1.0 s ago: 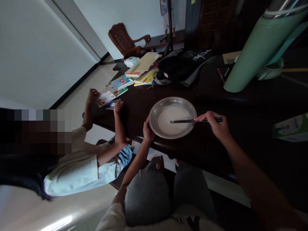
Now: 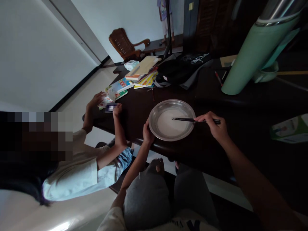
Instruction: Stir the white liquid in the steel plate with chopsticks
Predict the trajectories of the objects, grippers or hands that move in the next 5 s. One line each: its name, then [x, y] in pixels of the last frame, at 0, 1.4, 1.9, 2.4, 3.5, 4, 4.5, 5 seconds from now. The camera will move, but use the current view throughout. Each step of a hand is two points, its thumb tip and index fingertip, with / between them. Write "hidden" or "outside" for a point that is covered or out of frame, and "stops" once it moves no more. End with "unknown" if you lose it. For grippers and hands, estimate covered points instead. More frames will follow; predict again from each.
pair of black chopsticks: [196, 120] [186, 123] [194, 120] [195, 123] [197, 122] [191, 125] [189, 122] [194, 120]
right hand: [204, 115]/[197, 124] [198, 119]/[194, 126] [203, 115]/[196, 123] [205, 114]/[198, 124] [206, 113]/[198, 123] [201, 116]/[195, 125] [200, 117]/[194, 124] [203, 114]/[197, 123]

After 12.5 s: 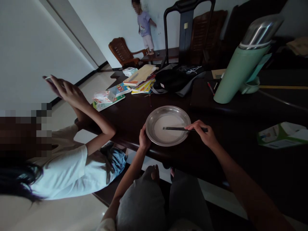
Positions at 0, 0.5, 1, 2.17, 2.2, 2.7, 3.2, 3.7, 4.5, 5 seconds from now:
pair of black chopsticks: [185, 129] [188, 126] [193, 128] [193, 128] [191, 129] [185, 127] [192, 126] [190, 129] [187, 129] [188, 126]

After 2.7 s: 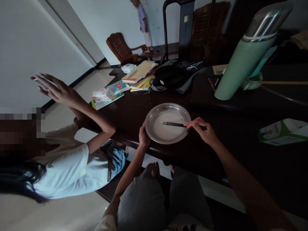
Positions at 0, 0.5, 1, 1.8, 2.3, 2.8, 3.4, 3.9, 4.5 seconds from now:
pair of black chopsticks: [185, 125] [192, 123] [190, 126] [187, 127] [188, 124] [194, 126] [186, 124] [195, 125] [184, 127]
right hand: [194, 122]/[189, 128] [199, 118]/[193, 126] [199, 119]/[192, 126] [197, 120]/[191, 128] [197, 120]/[192, 126] [202, 117]/[196, 126] [195, 121]/[191, 128] [202, 117]/[195, 126] [194, 123]/[189, 130]

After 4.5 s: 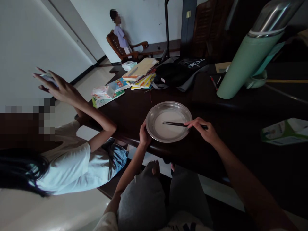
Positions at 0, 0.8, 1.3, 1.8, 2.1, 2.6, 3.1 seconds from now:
pair of black chopsticks: [185, 125] [188, 122] [195, 123] [192, 126] [196, 124] [188, 126] [189, 122]
right hand: [196, 121]/[191, 128] [197, 121]/[192, 127] [202, 117]/[196, 126] [200, 119]/[194, 128] [203, 116]/[196, 126] [197, 120]/[192, 127] [198, 119]/[192, 126]

